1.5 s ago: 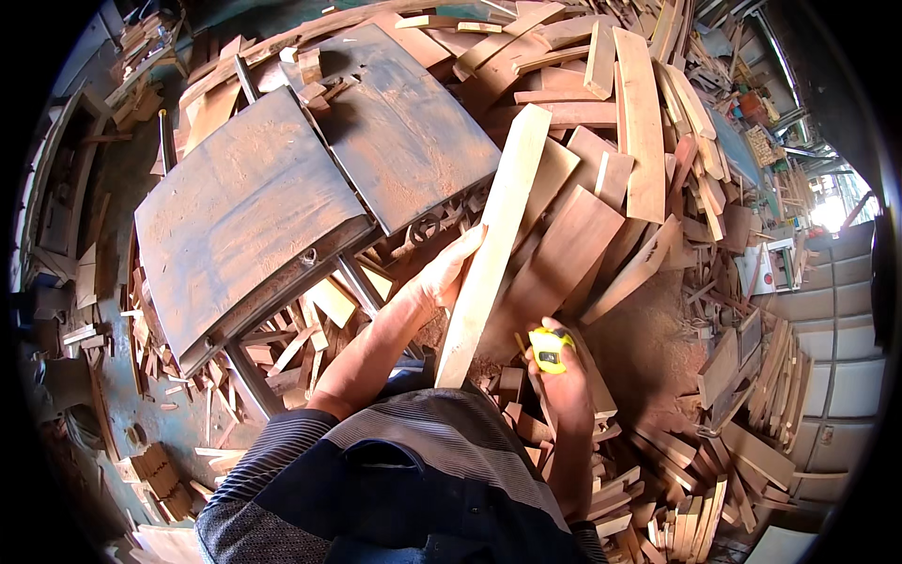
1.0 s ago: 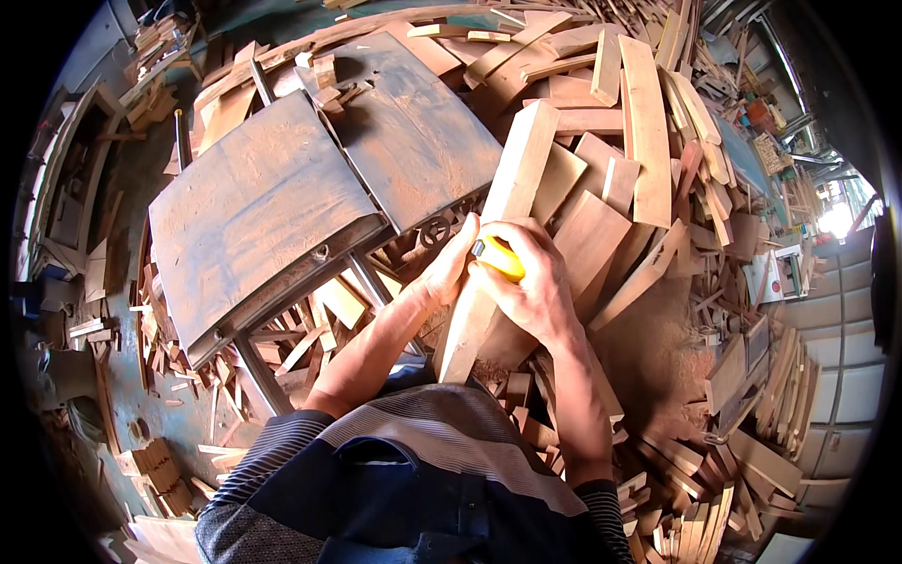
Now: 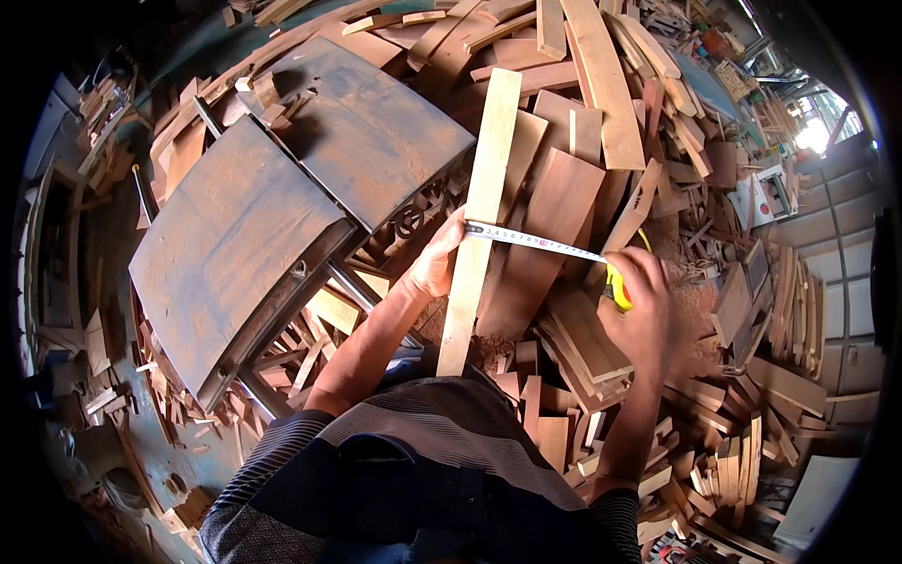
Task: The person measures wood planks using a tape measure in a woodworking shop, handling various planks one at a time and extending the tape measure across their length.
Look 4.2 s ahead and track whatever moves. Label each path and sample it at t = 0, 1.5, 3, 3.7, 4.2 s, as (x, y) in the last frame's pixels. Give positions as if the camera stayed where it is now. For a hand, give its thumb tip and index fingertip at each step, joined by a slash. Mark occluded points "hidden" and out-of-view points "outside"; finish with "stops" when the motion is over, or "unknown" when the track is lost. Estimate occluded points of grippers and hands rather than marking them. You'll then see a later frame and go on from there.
yellow tape measure: (619, 286) hidden (544, 445) hidden hidden
pale narrow wood plank: (481, 220) (577, 306) hidden hidden hidden
left hand: (450, 219)/(489, 223) (576, 293)/(575, 300) (424, 373)/(419, 350) (432, 359)/(427, 348) (500, 252)/(491, 251)
right hand: (617, 298)/(614, 258) (541, 347)/(531, 326) (539, 426)/(536, 431) unknown

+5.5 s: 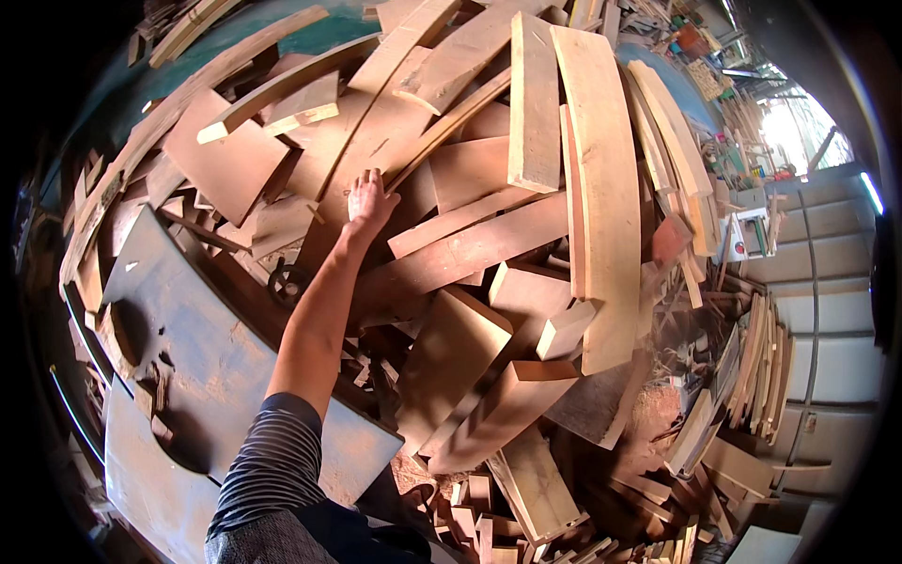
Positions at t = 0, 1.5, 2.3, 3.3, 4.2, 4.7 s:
yellow tape measure: hidden hidden hidden hidden (454, 562) outside
thick wide wood plank: (534, 102) (534, 102) (494, 182) (342, 489) (352, 493) (352, 493)
long slotted wood plank: (448, 125) (484, 272) (499, 368) stops
left hand: (394, 198)/(377, 173) (475, 317)/(451, 298) (517, 274)/(491, 231) (351, 546)/(365, 516) (447, 560)/(447, 552) (334, 506)/(331, 492)

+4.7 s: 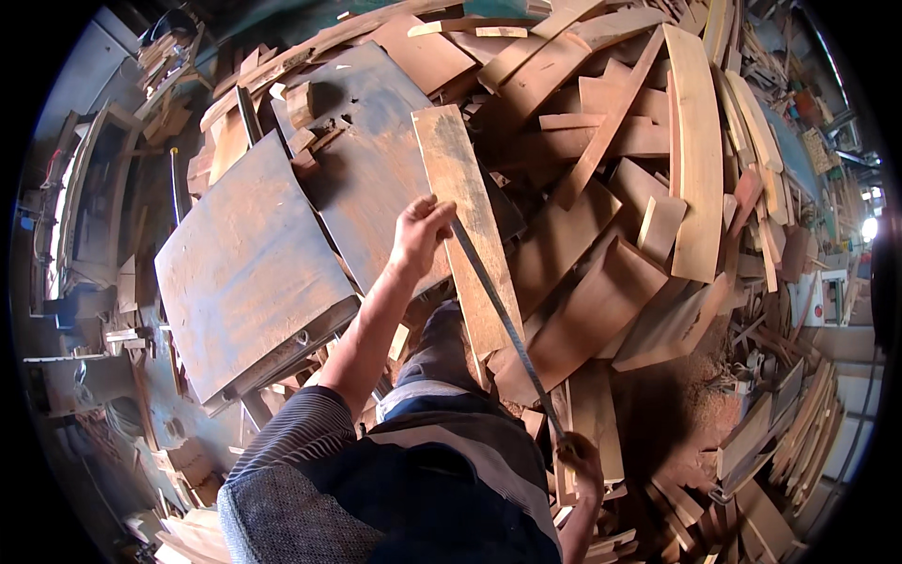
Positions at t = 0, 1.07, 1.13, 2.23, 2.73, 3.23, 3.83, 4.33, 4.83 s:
yellow tape measure: (567, 451) (525, 390) (526, 392) (551, 422) hidden hidden (516, 303) (436, 260) (516, 242)
thick wide wood plank: (468, 228) (466, 230) (470, 231) (467, 233) (464, 229) (438, 234) (429, 233) stops
left hand: (457, 212)/(457, 211) (476, 321)/(474, 317) (477, 321)/(474, 316) (503, 233)/(455, 204) (492, 238)/(451, 206) (439, 239)/(431, 215) (466, 293)/(437, 274) (469, 296)/(427, 271) (467, 297)/(426, 267)
right hand: (560, 452)/(562, 435) (515, 392)/(519, 385) (515, 394)/(520, 385) (556, 416)/(555, 402) (515, 455)/(513, 456) (526, 445)/(523, 447) (509, 310)/(515, 296) (433, 267)/(430, 247) (510, 250)/(501, 227)

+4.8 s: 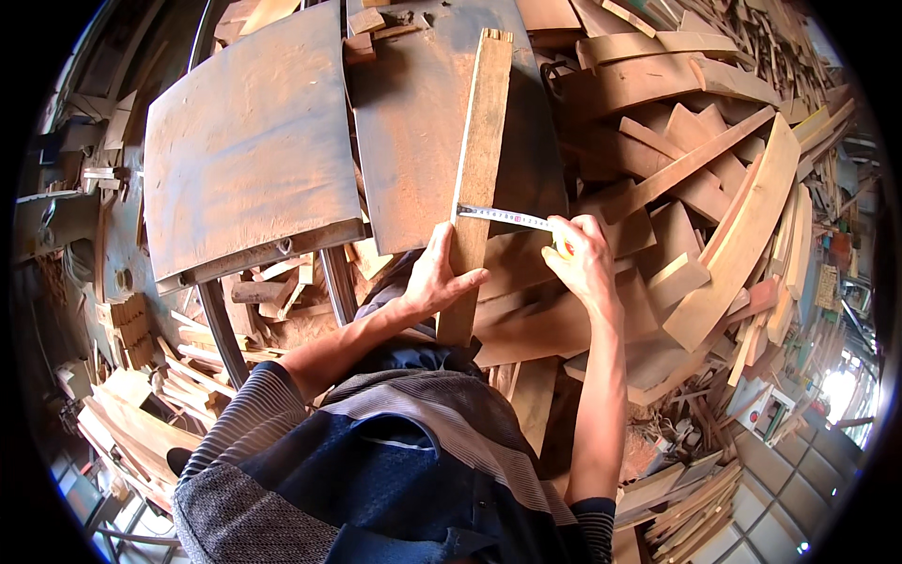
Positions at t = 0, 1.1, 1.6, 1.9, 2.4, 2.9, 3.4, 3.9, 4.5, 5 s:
yellow tape measure: (562, 247) (453, 440) (488, 435) (463, 459) (413, 450) (379, 438) (342, 431) (345, 436) (299, 470) (410, 438)
thick wide wood plank: (476, 186) (475, 196) (635, 321) (588, 401) (510, 449) (495, 463) (401, 527) (320, 509) (297, 513) (300, 514)
left hand: (485, 276)/(453, 223) (480, 189)/(466, 168) (612, 265)/(622, 263) (596, 339)/(595, 335) (544, 385)/(538, 380) (513, 424)/(509, 419) (401, 516)/(409, 505) (318, 496)/(322, 489) (422, 451)/(426, 445) (493, 406)/(493, 401)
right hand: (552, 251)/(555, 225) (471, 420)/(468, 413) (504, 437)/(508, 424) (489, 460)/(494, 446) (442, 462)/(439, 441) (403, 451)/(399, 436) (349, 454)/(366, 427) (336, 453)/(352, 434) (299, 484)/(301, 476) (426, 454)/(429, 444)

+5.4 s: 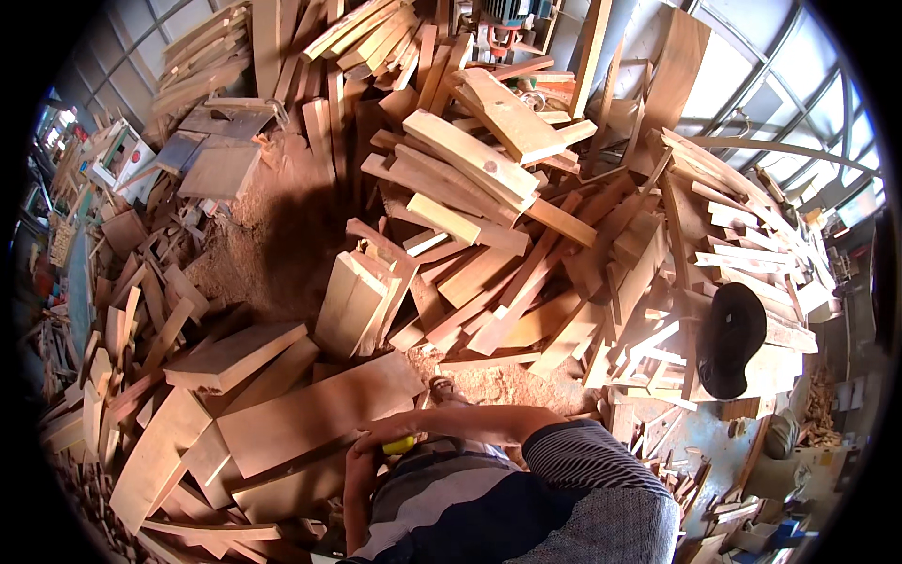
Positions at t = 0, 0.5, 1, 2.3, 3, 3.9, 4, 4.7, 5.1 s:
yellow tape measure: (399, 443) (388, 441) (408, 404) (372, 420) (346, 445) (333, 482) (332, 482) (337, 484) (319, 473)
long slotted wood plank: (211, 532) (211, 532) (211, 532) (232, 557) (235, 544) (237, 559) (237, 559) (237, 551) (239, 541)
left hand: (375, 442)/(379, 437) (286, 470)/(292, 472) (276, 510)/(285, 512) (308, 533)/(303, 506) (302, 514)/(304, 482) (300, 525)/(293, 506) (300, 524)/(293, 500) (300, 514)/(301, 477) (272, 524)/(274, 478)
right hand: (359, 448)/(353, 446) (372, 438)/(375, 444) (387, 413)/(392, 415) (367, 425)/(371, 422) (325, 444)/(336, 448) (313, 483)/(324, 488) (313, 484)/(324, 488) (317, 487)/(330, 489) (296, 471)/(306, 477)

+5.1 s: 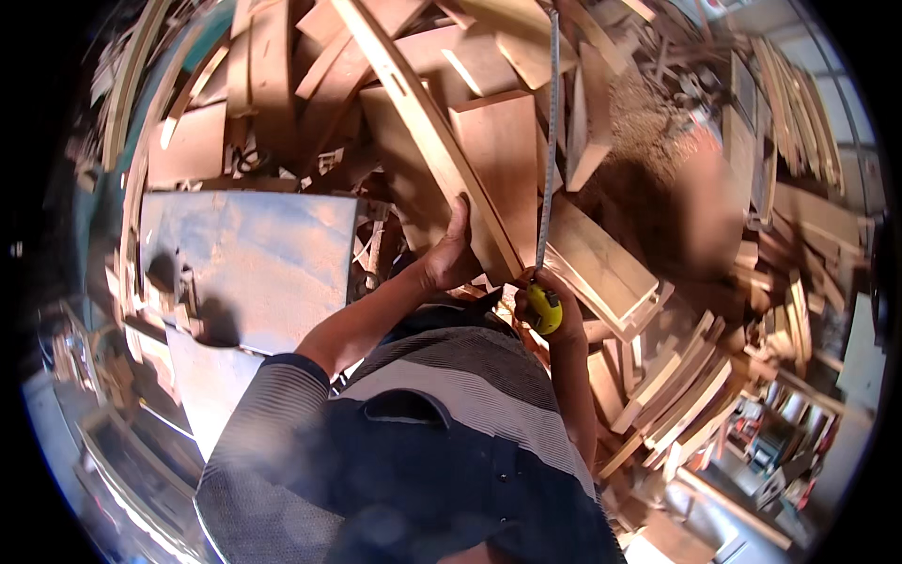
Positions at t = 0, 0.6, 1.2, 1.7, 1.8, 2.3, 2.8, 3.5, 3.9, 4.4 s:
yellow tape measure: (543, 307) (533, 329) (519, 312) (565, 398) (563, 406) (628, 412) (654, 413) (665, 382) (673, 351) (663, 332)
long slotted wood plank: (430, 127) (426, 117) (408, 103) (429, 144) (422, 160) (486, 253) (487, 305) (415, 357) (431, 407) (453, 411)
left hand: (459, 198)/(516, 213) (443, 195)/(506, 228) (454, 209)/(501, 231) (398, 99)/(420, 108) (409, 112)/(429, 122) (431, 245)/(489, 237) (447, 305)/(498, 298) (397, 362)/(412, 356) (352, 400)/(374, 397) (351, 415)/(357, 403)
right hand: (544, 273)/(528, 276) (545, 292)/(522, 287) (517, 277)/(503, 282) (568, 371)/(560, 375) (571, 385)/(564, 388) (645, 399)/(639, 394) (672, 397)/(668, 390) (678, 363)/(668, 364) (690, 337)/(682, 329) (667, 319)/(672, 303)

